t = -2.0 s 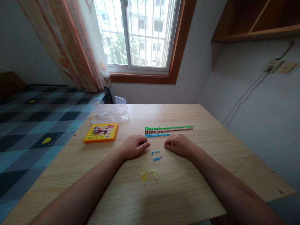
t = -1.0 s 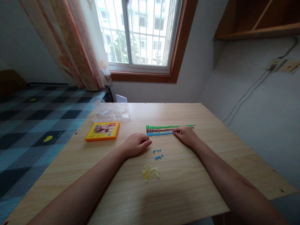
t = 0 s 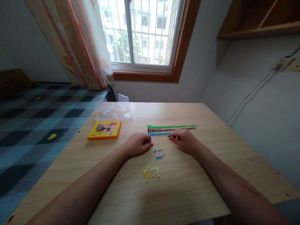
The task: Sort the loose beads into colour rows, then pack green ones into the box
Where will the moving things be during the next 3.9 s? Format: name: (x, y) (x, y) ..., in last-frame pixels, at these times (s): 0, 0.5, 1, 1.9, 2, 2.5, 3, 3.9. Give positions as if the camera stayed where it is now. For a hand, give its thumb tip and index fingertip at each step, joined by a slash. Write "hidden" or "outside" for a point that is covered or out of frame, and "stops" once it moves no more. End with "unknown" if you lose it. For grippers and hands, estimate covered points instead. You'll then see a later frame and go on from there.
left hand: (152, 145)/(147, 147) (152, 148)/(155, 150) (152, 149)/(155, 150) (155, 146)/(152, 148) (156, 148)/(152, 148) (156, 156)/(148, 155) (155, 156)/(149, 154) (159, 155)/(150, 154)
right hand: (171, 138)/(167, 138) (165, 150)/(161, 151) (167, 148)/(159, 149) (165, 151)/(160, 152) (166, 152)/(161, 154) (171, 152)/(164, 155) (171, 156)/(164, 158) (166, 154)/(162, 157)

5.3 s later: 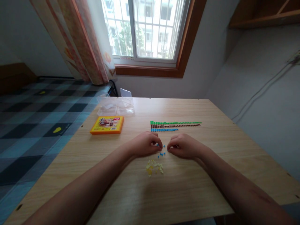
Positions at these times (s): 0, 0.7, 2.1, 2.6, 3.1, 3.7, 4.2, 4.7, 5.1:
left hand: (158, 149)/(162, 150) (161, 155)/(163, 155) (156, 148)/(159, 149) (154, 149)/(156, 150) (160, 141)/(156, 142) (159, 140)/(156, 141) stops
right hand: (172, 149)/(168, 152) (170, 151)/(167, 152) (168, 152)/(164, 153) (166, 154)/(161, 155) (165, 152)/(162, 154) (165, 150)/(161, 152) (162, 150)/(161, 152) stops

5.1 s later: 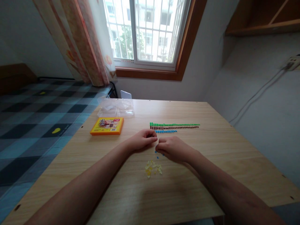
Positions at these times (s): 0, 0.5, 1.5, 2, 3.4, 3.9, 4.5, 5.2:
small blue bead: hidden (161, 147) (161, 147) (161, 147) (177, 130) stops
small blue bead: hidden (157, 146) (157, 146) (157, 146) (157, 146) (157, 146) (157, 145) (173, 141)
left hand: (158, 140)/(155, 141) (157, 143)/(154, 142) (152, 151)/(150, 149) (154, 146)/(150, 143) stops
right hand: (159, 150)/(160, 153) (166, 143)/(164, 145) (165, 159)/(162, 164) (165, 145)/(162, 146) (179, 131)/(176, 131) (180, 131)/(176, 131) (164, 146)/(157, 146) (176, 141)/(173, 143)

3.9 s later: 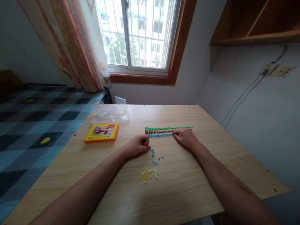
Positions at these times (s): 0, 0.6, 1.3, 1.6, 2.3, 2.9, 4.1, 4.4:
small blue bead: (152, 151) (153, 150) (168, 145) (175, 136) (174, 134) stops
small blue bead: (153, 153) (153, 153) (153, 153) (153, 153) (153, 153) (153, 153) (169, 143) (176, 136)
right hand: (174, 134)/(171, 135) (160, 150)/(153, 151) (171, 145)/(169, 147) (178, 135)/(175, 137) (175, 134)/(173, 135) (175, 134)/(172, 133) (172, 143)/(170, 146) (179, 137)/(177, 140)

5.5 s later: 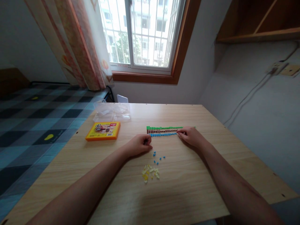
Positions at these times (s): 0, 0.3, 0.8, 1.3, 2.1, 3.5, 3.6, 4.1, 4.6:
small blue bead: (155, 153) (155, 153) (155, 153) (155, 153) (158, 151) (169, 144) (174, 142) (177, 133) (178, 133)
left hand: (151, 149)/(146, 146) (151, 148)/(146, 146) (151, 148)/(146, 146) (151, 148)/(146, 146) (152, 154)/(149, 151) (153, 143)/(151, 146) (152, 144)/(150, 148) (152, 147)/(150, 151) (152, 147)/(150, 151)
right hand: (179, 134)/(175, 133) (179, 134)/(176, 135) (179, 134)/(175, 135) (179, 133)/(176, 134) (161, 152)/(159, 154) (170, 144)/(169, 146) (176, 142)/(175, 144) (179, 133)/(176, 133) (179, 134)/(176, 133)

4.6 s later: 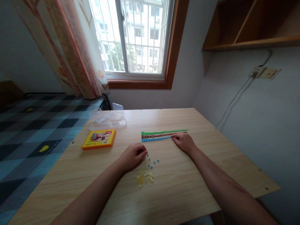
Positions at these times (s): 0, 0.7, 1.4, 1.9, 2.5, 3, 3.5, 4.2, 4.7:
small blue bead: (148, 155) (147, 157) (148, 154) (165, 150) (173, 137) stops
small blue bead: (158, 161) (158, 161) (158, 161) (158, 161) (158, 161) (158, 161) (158, 161) (158, 161) (160, 155)
left hand: (147, 152)/(145, 156) (144, 156)/(148, 158) (143, 155)/(151, 154) (142, 151)/(148, 146) (141, 150)/(147, 143) (141, 150)/(147, 143) (142, 151)/(147, 143) (147, 159)/(152, 160) (148, 159)/(150, 161)
right hand: (173, 137)/(170, 137) (163, 147)/(160, 148) (155, 156)/(149, 154) (168, 149)/(167, 151) (174, 137)/(172, 138) (174, 137)/(171, 138) (175, 138)/(172, 138) (161, 159)/(157, 159) (164, 155)/(161, 158)

